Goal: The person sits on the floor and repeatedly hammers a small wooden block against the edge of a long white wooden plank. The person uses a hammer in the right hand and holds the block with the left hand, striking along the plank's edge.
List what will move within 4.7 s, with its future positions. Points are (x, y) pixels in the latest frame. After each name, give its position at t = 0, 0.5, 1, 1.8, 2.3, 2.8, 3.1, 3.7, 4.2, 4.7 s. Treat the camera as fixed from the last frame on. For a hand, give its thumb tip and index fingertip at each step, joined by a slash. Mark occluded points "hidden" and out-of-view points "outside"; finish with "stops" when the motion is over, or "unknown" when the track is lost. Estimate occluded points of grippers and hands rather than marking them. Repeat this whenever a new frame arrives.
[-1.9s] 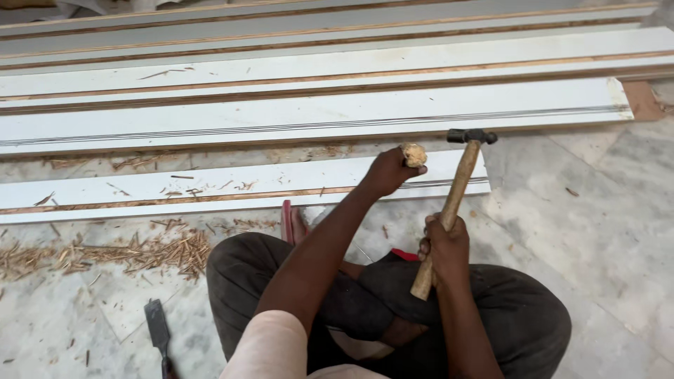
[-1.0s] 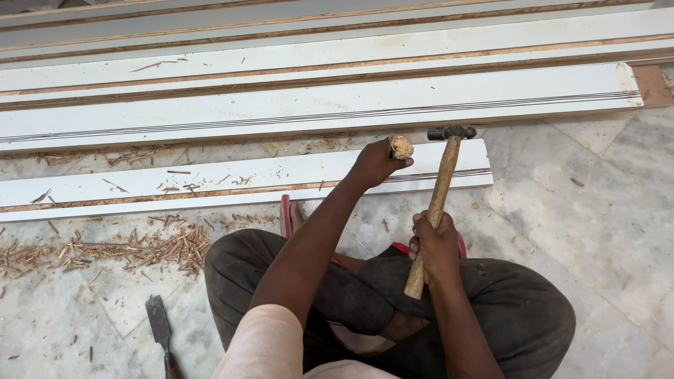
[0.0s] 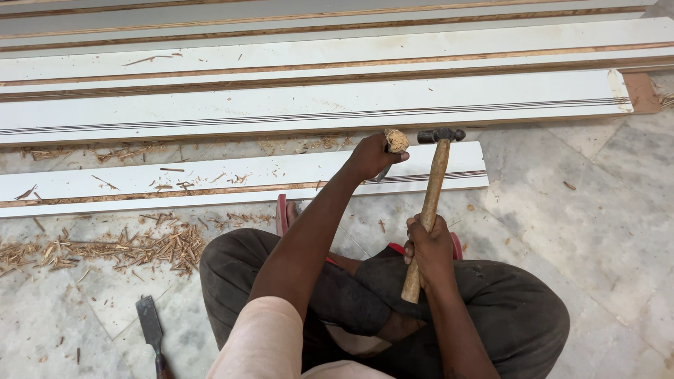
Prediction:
ball-peen hammer with wooden handle: (432, 198) (435, 198) (452, 203) (651, 188) (504, 207) (495, 221) (467, 231) (453, 207) (449, 211) (451, 215)
chisel with worn wooden handle: (390, 154) (393, 154) (396, 155) (401, 157) (391, 154) (388, 173) (388, 212) (386, 154) (402, 164) (384, 152)
left hand: (408, 157)/(397, 151) (409, 164)/(399, 156) (409, 169)/(397, 161) (411, 172)/(401, 161) (405, 165)/(395, 156) (400, 187)/(395, 174) (390, 230)/(402, 217) (401, 163)/(393, 156) (415, 175)/(401, 168) (400, 163)/(390, 157)
right hand: (411, 220)/(415, 221) (412, 218)/(417, 219) (442, 236)/(447, 240) (552, 232)/(559, 225) (471, 243)/(474, 240) (462, 259)/(468, 252) (440, 264)/(443, 260) (432, 240)/(437, 237) stops

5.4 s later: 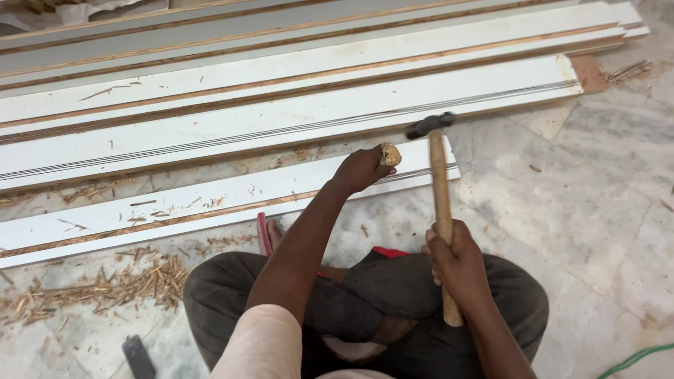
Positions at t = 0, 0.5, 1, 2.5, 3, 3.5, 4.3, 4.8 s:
ball-peen hammer with wooden handle: (443, 205) (473, 205) (482, 186) (457, 207) (476, 193) (435, 215) (441, 208) (474, 197)
chisel with worn wooden handle: (384, 159) (396, 160) (391, 160) (392, 162) (392, 164) (395, 164) (366, 162) (383, 161)
left hand: (396, 171)/(384, 158) (391, 170)/(393, 161) (386, 172)/(388, 159) (384, 171)/(392, 148) (382, 171)/(392, 149) (381, 174)/(391, 155) (365, 171)/(361, 160) (381, 171)/(380, 158)
right hand: (431, 233)/(434, 233) (456, 227)/(456, 227) (449, 220)/(449, 220) (442, 228)/(441, 231) (447, 220)/(448, 223) (429, 226)/(430, 229) (426, 227)/(427, 231) (448, 220)/(449, 220)

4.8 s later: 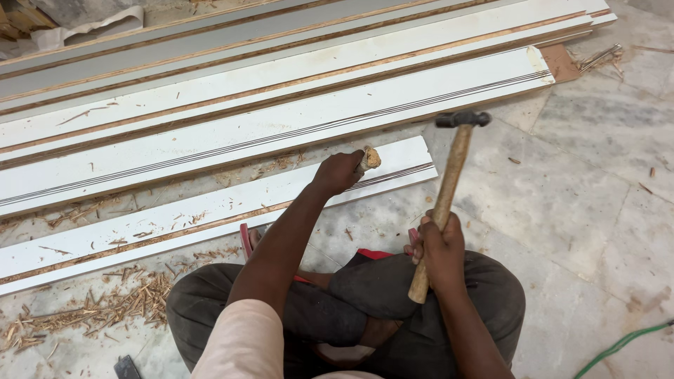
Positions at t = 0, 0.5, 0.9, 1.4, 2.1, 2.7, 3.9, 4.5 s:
ball-peen hammer with wooden handle: (447, 194) (414, 204) (463, 186) (434, 199) (451, 187) (430, 192) (428, 198) (448, 196)
chisel with worn wooden handle: (362, 164) (344, 165) (359, 164) stops
left hand: (361, 174)/(359, 161) (339, 174)/(339, 167) (357, 172)/(356, 161) stops
right hand: (424, 218)/(425, 218) (401, 232)/(400, 229) (436, 214)/(437, 211) (411, 224)/(413, 223) (428, 212)/(429, 212) (407, 227)/(409, 222) (408, 224)/(410, 222) (424, 219)/(426, 217)

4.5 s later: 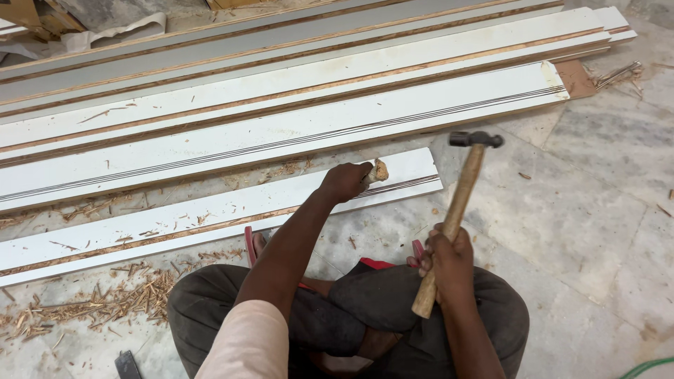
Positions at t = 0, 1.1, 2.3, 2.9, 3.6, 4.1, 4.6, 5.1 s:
ball-peen hammer with wooden handle: (457, 211) (437, 214) (457, 205) (443, 208) (436, 215) (431, 209) stops
chisel with worn wooden handle: (371, 175) (372, 171) (379, 171) (369, 177) (363, 170) (364, 175) (358, 175) (356, 174)
left hand: (365, 183)/(368, 171) (369, 184)/(369, 170) (374, 182)/(376, 166) (362, 188)/(366, 176) (365, 181)/(360, 166) (367, 184)/(362, 171) (364, 185)/(359, 168) (362, 184)/(353, 174)
right hand: (432, 233)/(433, 230) (416, 240)/(418, 236) (435, 231)/(436, 226) (418, 238)/(420, 235) (419, 234)/(421, 231) (414, 236)/(417, 229) stops

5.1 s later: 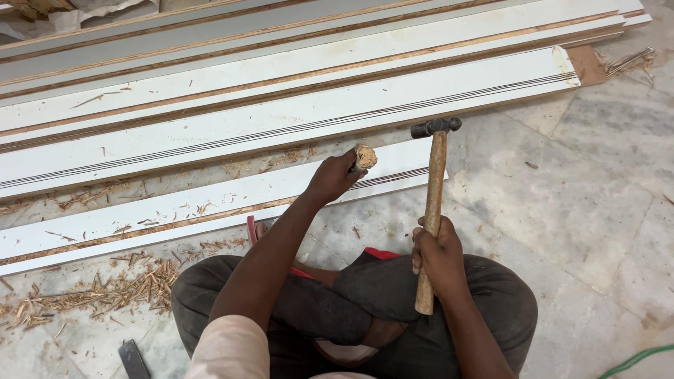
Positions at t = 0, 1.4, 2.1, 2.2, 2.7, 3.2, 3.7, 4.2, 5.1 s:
ball-peen hammer with wooden handle: (434, 202) (436, 204) (435, 207) (457, 200) (446, 199) (440, 201) (413, 221) (474, 201) (451, 223)
chisel with worn wooden handle: (359, 163) (372, 162) (372, 162) (368, 162) (379, 156) (377, 160) (371, 164) (374, 161) (362, 156)
left hand: (365, 174)/(356, 164) (372, 171)/(369, 155) (366, 174)/(368, 160) (365, 173)/(364, 159) (382, 166)/(377, 145) (380, 169)/(375, 147) (377, 173)/(372, 157) (377, 172)/(372, 155) (370, 166)/(365, 153)
right hand: (416, 231)/(418, 222) (415, 237)/(416, 231) (419, 234)/(420, 232) (434, 227)/(436, 221) (428, 224)/(429, 221) (423, 228)/(425, 222) (403, 252)/(408, 247) (456, 240)/(470, 230) (432, 250)/(432, 245)

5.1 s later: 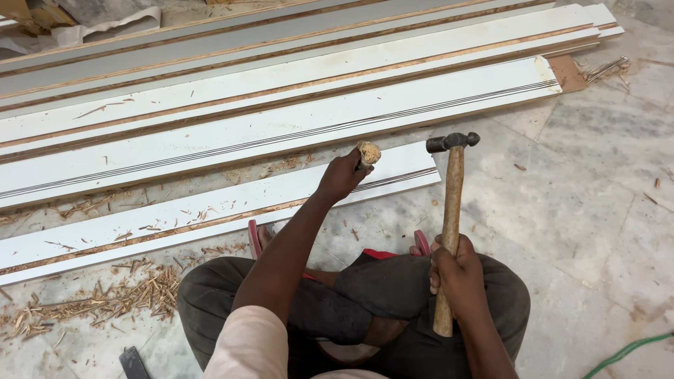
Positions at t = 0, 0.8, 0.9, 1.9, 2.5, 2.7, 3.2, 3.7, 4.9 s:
ball-peen hammer with wooden handle: (451, 219) (444, 221) (444, 221) (418, 204) (446, 207) (445, 207) (428, 217) (413, 225) (433, 207)
chisel with worn wooden handle: (363, 160) (360, 164) (361, 165) (369, 164) (383, 172) (382, 169) (390, 169) (370, 186) (382, 167)
left hand: (371, 169)/(365, 157) (367, 173)/(362, 162) (367, 174)/(362, 162) (371, 175)/(367, 155) (380, 181)/(380, 162) (380, 179)/(379, 163) (382, 178)/(388, 164) (363, 188)/(370, 181) (379, 179)/(381, 166)
right hand: (434, 245)/(433, 241) (430, 248)/(430, 246) (430, 248)/(430, 246) (407, 236)/(412, 233) (435, 235)/(435, 231) (432, 234)/(434, 231) (417, 241)/(419, 240) (403, 243)/(406, 245) (420, 233)/(420, 229)

